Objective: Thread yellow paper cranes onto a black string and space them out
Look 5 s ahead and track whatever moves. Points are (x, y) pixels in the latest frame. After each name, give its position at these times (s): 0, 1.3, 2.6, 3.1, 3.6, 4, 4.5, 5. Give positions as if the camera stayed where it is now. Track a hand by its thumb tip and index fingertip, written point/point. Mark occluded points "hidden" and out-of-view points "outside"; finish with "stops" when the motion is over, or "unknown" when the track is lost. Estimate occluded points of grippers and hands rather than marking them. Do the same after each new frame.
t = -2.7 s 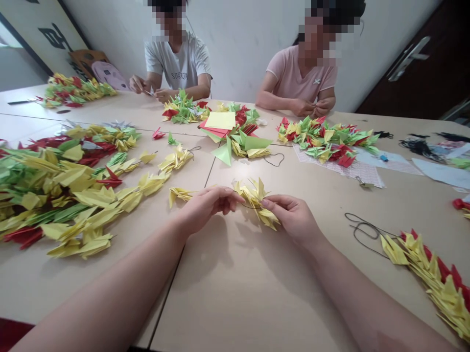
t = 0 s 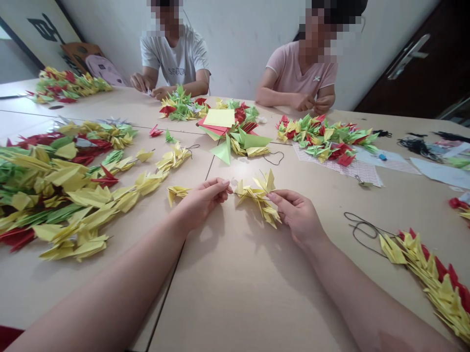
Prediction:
left hand: (229, 183)/(228, 190) (235, 189)/(236, 199) (245, 200)/(240, 208) (243, 197)/(239, 207) (250, 211)/(246, 209) (245, 196)/(240, 211) (241, 190)/(241, 206) (245, 201)/(243, 209)
right hand: (269, 195)/(268, 196) (264, 197)/(262, 200) (262, 200)/(260, 205) (263, 200)/(260, 204) (256, 210)/(253, 212) (255, 213)/(253, 216) (256, 209)/(252, 212) (256, 208)/(251, 211)

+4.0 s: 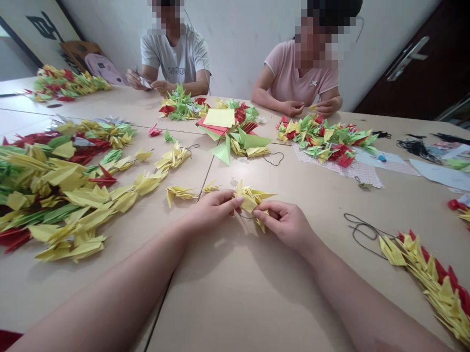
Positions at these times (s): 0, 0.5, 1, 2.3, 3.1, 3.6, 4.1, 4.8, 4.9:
yellow paper cranes on a black string: (251, 202) (252, 203) (253, 203) (250, 204) (247, 197) (245, 199) (233, 188) stops
left hand: (245, 197)/(239, 212) (241, 191)/(241, 206) (245, 202)/(243, 210) (251, 212)/(240, 207) (215, 175)/(212, 178) (223, 184)/(218, 188) (220, 182)/(217, 184) (225, 182)/(223, 183) (224, 182)/(223, 183)
right hand: (254, 214)/(253, 217) (255, 210)/(252, 213) (256, 209)/(251, 212) (252, 212)/(249, 210) (277, 194)/(270, 198) (263, 205)/(265, 197) (245, 199)/(240, 196) (245, 200)/(242, 202) (247, 200)/(241, 201)

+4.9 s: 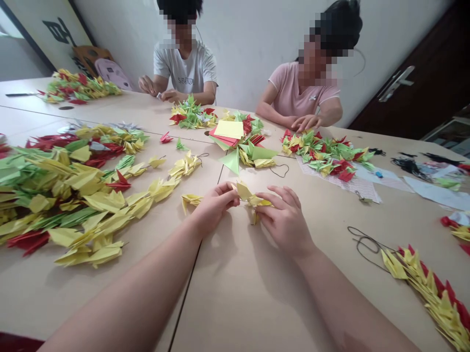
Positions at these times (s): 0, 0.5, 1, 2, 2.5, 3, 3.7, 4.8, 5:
left hand: (241, 192)/(239, 193) (246, 201)/(246, 198) (247, 202)/(244, 201) (244, 197)/(240, 197) stops
right hand: (260, 210)/(254, 211) (269, 207)/(266, 203) (272, 211)/(263, 203) (274, 206)/(268, 200) (273, 208)/(265, 201) (264, 215)/(256, 198) (262, 217)/(252, 211) (260, 215)/(250, 208) (258, 214)/(252, 205)

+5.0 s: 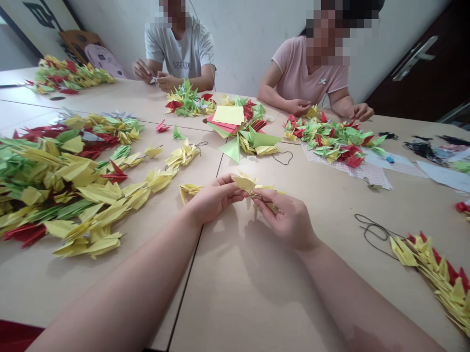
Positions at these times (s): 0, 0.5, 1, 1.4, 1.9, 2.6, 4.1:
yellow paper cranes on a black string: (253, 189) (252, 190) (252, 189) (253, 189) (253, 189) (249, 186) (258, 198)
left hand: (244, 187)/(244, 182) (244, 187)/(245, 183) (245, 187)/(245, 183) (240, 185)/(242, 180) (239, 185)/(239, 180) (242, 184)/(240, 182) (258, 186)/(252, 194)
right hand: (259, 202)/(253, 194) (258, 202)/(253, 197) (264, 200)/(255, 198) (264, 200)/(257, 198) (262, 202)/(260, 201) (253, 209)/(245, 207) (266, 195)/(265, 195)

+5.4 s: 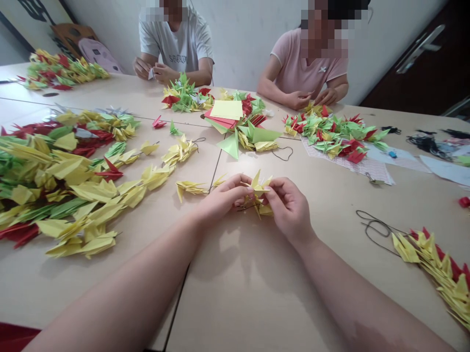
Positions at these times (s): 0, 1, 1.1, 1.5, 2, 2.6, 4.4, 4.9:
left hand: (255, 190)/(254, 187) (252, 194)/(254, 192) (251, 194)/(254, 192) (252, 199)/(254, 194) (261, 193)/(259, 192) (261, 200)/(258, 193) (258, 196)/(264, 178) (201, 149)/(237, 147)
right hand: (266, 189)/(265, 190) (264, 190)/(263, 192) (263, 190)/(262, 192) (264, 190)/(263, 192) (264, 190)/(263, 192) (265, 190)/(263, 192) (262, 197)/(259, 194) (252, 205)/(250, 205)

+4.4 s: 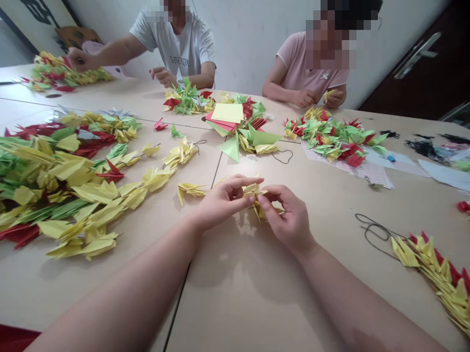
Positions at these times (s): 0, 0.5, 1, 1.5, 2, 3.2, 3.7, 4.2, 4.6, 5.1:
yellow paper cranes on a black string: (258, 199) (251, 198) (254, 199) (252, 198) (256, 208) (260, 210) (262, 214) (260, 218) (260, 219) (264, 222)
left hand: (259, 200)/(264, 181) (202, 153)/(238, 151) (203, 158)/(245, 153) (207, 158)/(239, 158) (255, 194)/(255, 194) (253, 190)/(251, 194) (264, 210)/(261, 206) (259, 206)/(260, 205) (257, 204)/(259, 198) (261, 209)/(258, 201)
right hand: (262, 200)/(259, 197) (253, 208)/(251, 208) (248, 204)/(244, 203) (265, 192)/(262, 195) (270, 195)/(266, 194) (279, 179)/(276, 182) (269, 187)/(267, 191) (261, 195)/(256, 197) (259, 196)/(255, 198) (262, 192)/(260, 196)

